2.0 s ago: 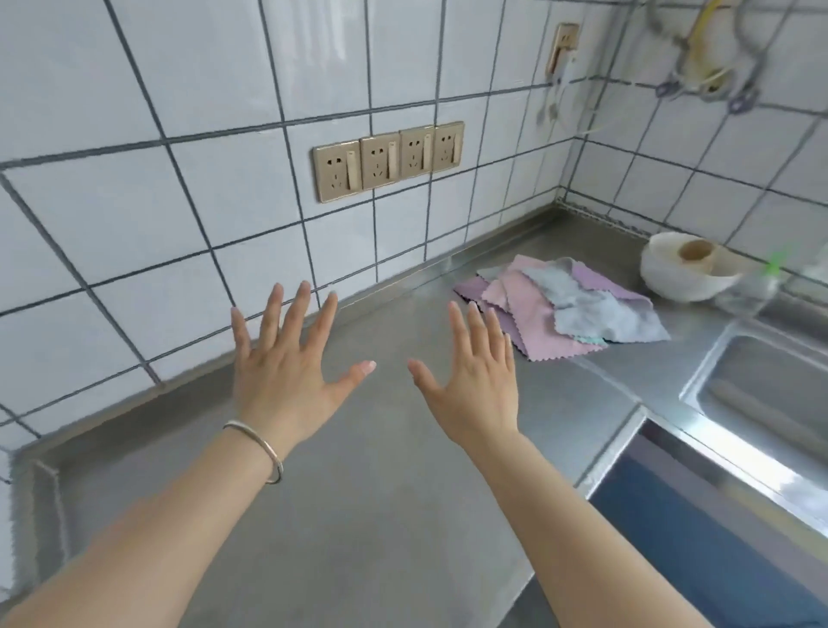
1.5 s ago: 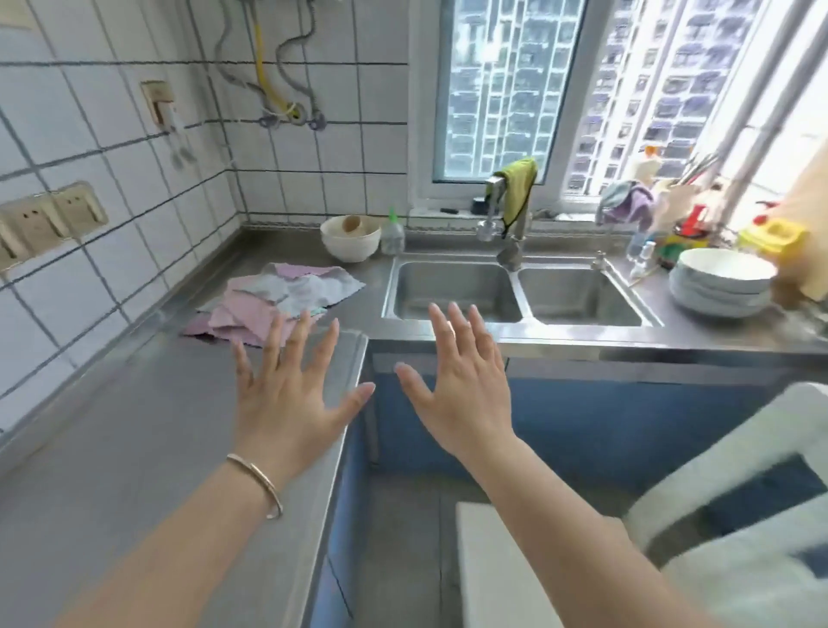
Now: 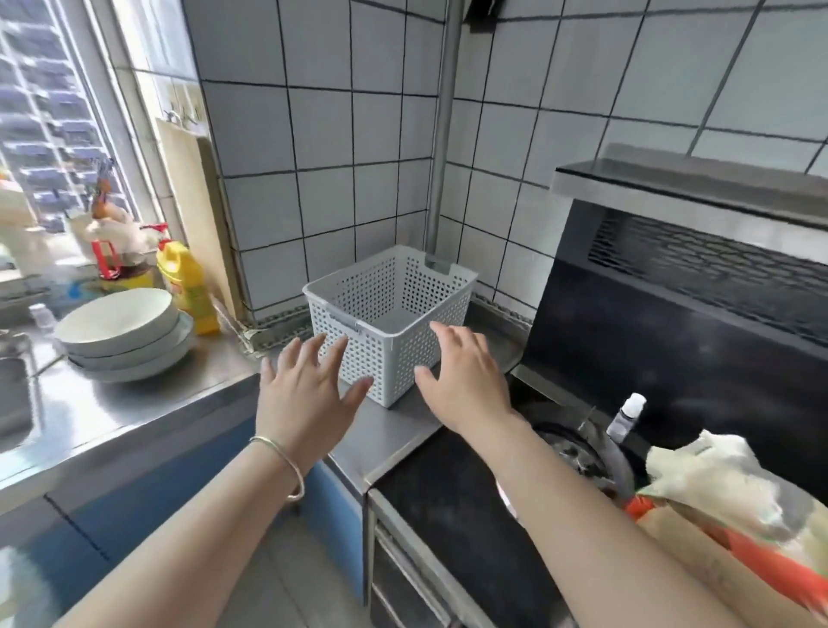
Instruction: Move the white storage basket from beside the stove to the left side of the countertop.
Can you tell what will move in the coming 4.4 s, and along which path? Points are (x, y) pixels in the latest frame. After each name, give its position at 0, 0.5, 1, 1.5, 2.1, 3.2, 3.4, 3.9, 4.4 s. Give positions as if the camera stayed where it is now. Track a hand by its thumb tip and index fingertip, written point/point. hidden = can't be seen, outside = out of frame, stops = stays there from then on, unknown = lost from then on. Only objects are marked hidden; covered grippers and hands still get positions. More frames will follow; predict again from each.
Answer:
white perforated storage basket: (391, 317) (400, 300) (387, 309) (373, 325) (348, 336) hidden hidden hidden hidden
left hand: (371, 371)/(344, 330) (356, 304)/(328, 318) (331, 314)/(339, 316) (291, 292)/(301, 307) (239, 282)/(251, 308) unknown
right hand: (420, 358)/(435, 313) (441, 273)/(433, 259) (436, 262)/(436, 252) (434, 271)/(439, 276) (431, 279)/(433, 295) unknown

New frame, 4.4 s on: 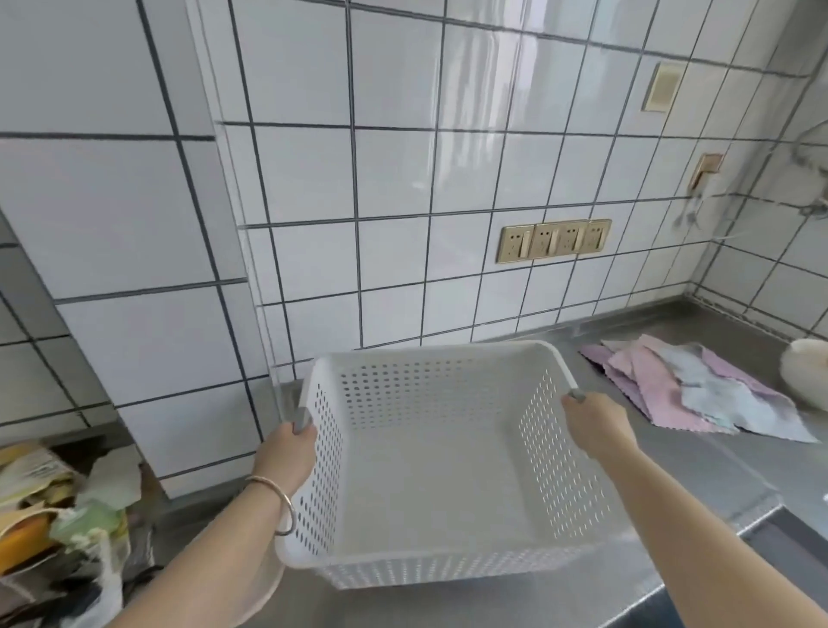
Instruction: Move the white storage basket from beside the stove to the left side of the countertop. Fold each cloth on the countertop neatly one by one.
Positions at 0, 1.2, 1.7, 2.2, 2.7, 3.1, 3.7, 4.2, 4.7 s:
white perforated storage basket: (440, 466) (399, 386) (393, 384) stops
purple and grey cloth: (731, 392) (731, 392) (731, 392) (731, 392) (731, 392) (719, 385) (666, 314) (572, 317) (566, 404)
left hand: (310, 421)/(312, 447) (288, 376)/(303, 377) (411, 314)/(397, 311) (647, 380)/(649, 380) (695, 426)/(698, 413) (702, 403)/(696, 412) (668, 265)/(647, 274) (532, 262)/(522, 271) (564, 426)/(556, 451)
right hand: (575, 398)/(562, 409) (466, 330)/(465, 341) (503, 330)/(500, 324) (686, 393)/(678, 388) (736, 442)/(724, 420) (739, 413)/(737, 417) (734, 302)/(733, 303) (627, 285)/(632, 285) (641, 408)/(612, 414)

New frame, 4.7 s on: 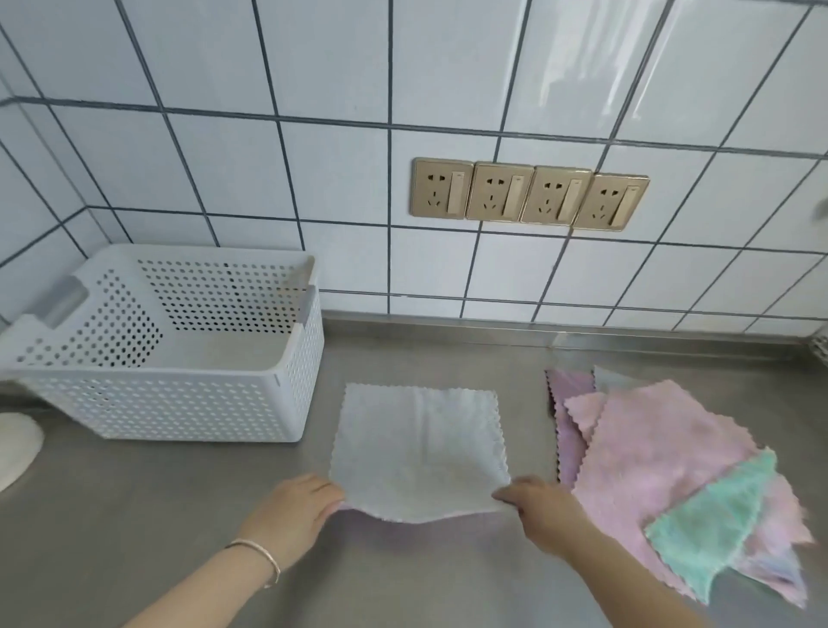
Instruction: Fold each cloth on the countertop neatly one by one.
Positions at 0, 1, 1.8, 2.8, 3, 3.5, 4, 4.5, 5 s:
purple and grey cloth: (419, 451) (420, 500) (422, 497) (398, 482) (378, 470) (375, 482) (366, 482) stops
left hand: (341, 489)/(336, 513) (347, 457)/(341, 468) (355, 439)/(337, 435) (455, 448)/(452, 438) (446, 437)/(430, 457) (340, 458)/(343, 459) (321, 470)/(315, 454) (356, 484)/(337, 467) (360, 507)/(341, 478)
right hand: (530, 504)/(490, 490) (501, 470)/(499, 481) (493, 452)/(500, 464) (477, 491)/(483, 482) (432, 485)/(431, 473) (400, 521)/(391, 471) (369, 543)/(368, 498) (372, 504)/(379, 447) (369, 512)/(379, 491)

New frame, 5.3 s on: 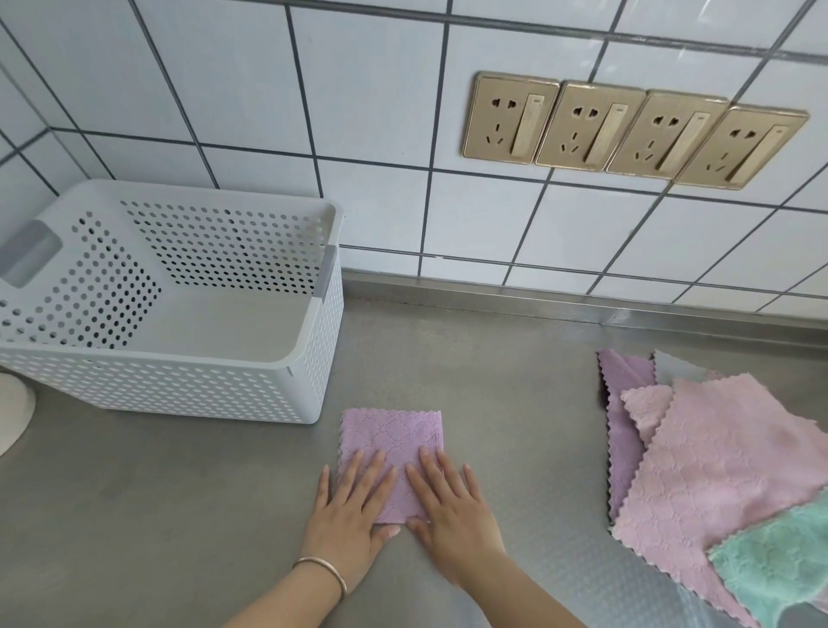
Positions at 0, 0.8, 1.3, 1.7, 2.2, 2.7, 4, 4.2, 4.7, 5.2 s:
purple and grey cloth: (392, 460) (406, 354) (403, 362) stops
pink and green cloth: (727, 489) (727, 489) (727, 489) (727, 489) (730, 489) (755, 462) (486, 523) (485, 582) (482, 554) (477, 540)
left hand: (397, 528)/(394, 465) (411, 390)/(404, 355) (491, 424)/(496, 394) (636, 573)/(630, 563) (617, 585)/(652, 563) (670, 514)/(688, 514) (387, 576)/(409, 577) (372, 621)/outside (384, 497)/(375, 516) (386, 464)/(373, 477)
right hand: (405, 515)/(417, 485) (414, 389)/(419, 355) (552, 450)/(544, 427) (715, 623)/(687, 583) outside/(791, 609) outside (613, 601)/outside outside (579, 532)/(578, 546) (568, 503)/(578, 513)

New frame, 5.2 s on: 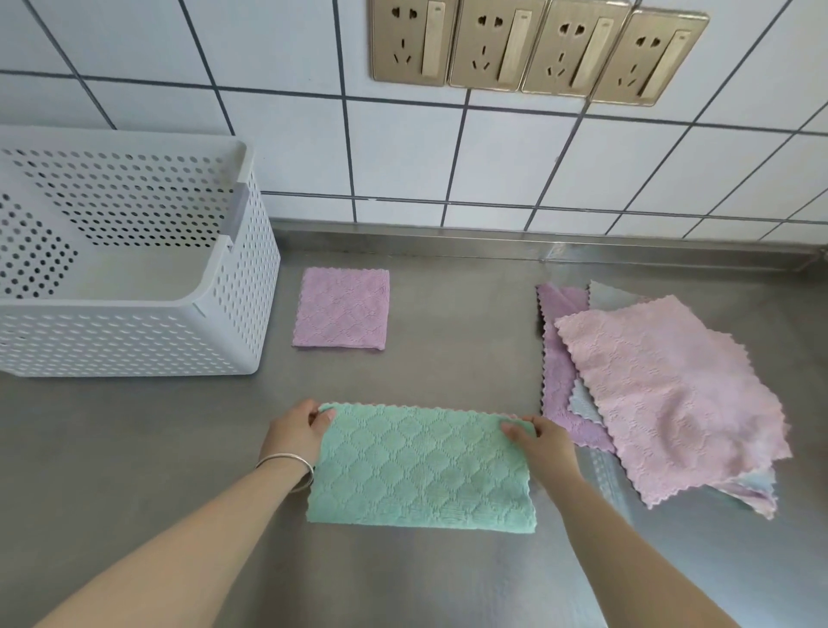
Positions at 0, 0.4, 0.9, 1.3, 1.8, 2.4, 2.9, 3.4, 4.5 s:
pink and green cloth: (422, 467) (422, 467) (417, 464) (418, 465) (410, 463) (379, 458) (383, 453) (360, 459) (425, 399)
left hand: (329, 407)/(318, 420) (342, 413)/(316, 396) (435, 500)/(425, 462) (440, 504)/(439, 440) (464, 478)/(469, 434) (454, 435)/(432, 425) (372, 405)/(367, 413) (317, 425)/(312, 415) (415, 435)/(400, 398)
right hand: (502, 423)/(510, 431) (504, 416)/(525, 401) (504, 488)/(525, 483) (512, 480)/(522, 494) (514, 494)/(520, 494) (435, 507)/(450, 491) (407, 531)/(401, 454) (391, 516)/(373, 460) (435, 423)/(447, 401)

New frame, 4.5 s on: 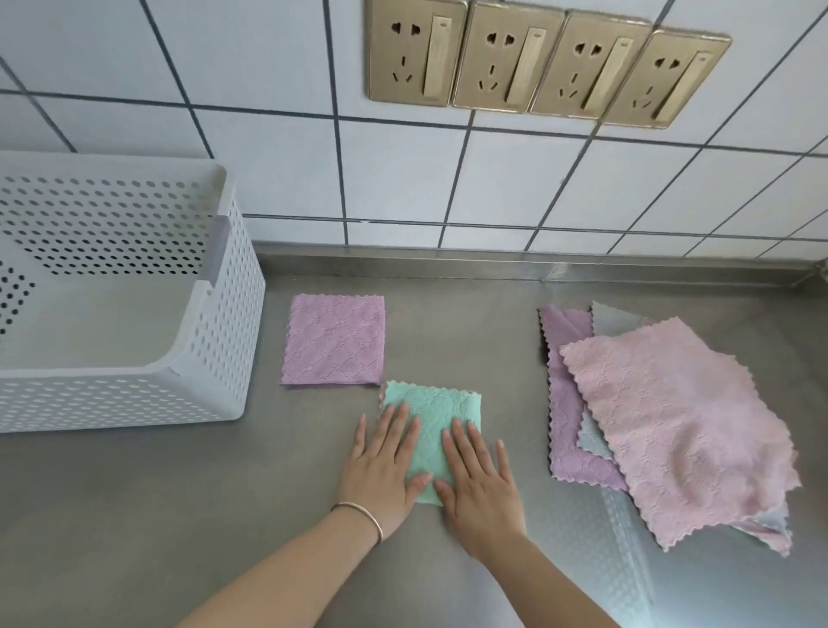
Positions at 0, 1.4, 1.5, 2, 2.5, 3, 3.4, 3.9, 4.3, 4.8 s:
pink and green cloth: (431, 434) (452, 346) stops
pink and green cloth: (682, 425) (688, 409) (695, 405) (812, 397) (535, 319) (360, 532) (368, 600) (376, 540) (376, 528) (376, 528)
left hand: (422, 475)/(403, 431) (577, 419)/(592, 391) (600, 429)/(625, 400) (703, 316)/(683, 313) (403, 193)/(414, 185) (222, 604)/(251, 611) (231, 622)/outside (257, 501)/(267, 499) (266, 476)/(264, 494) (282, 471)/(253, 464)
right hand: (443, 463)/(454, 435) (638, 479)/(634, 477) (658, 482)/(653, 475) outside (731, 271)/(721, 281) (499, 573)/(487, 569) outside (475, 502)/(468, 511) (474, 483)/(469, 481) (480, 483)/(501, 466)

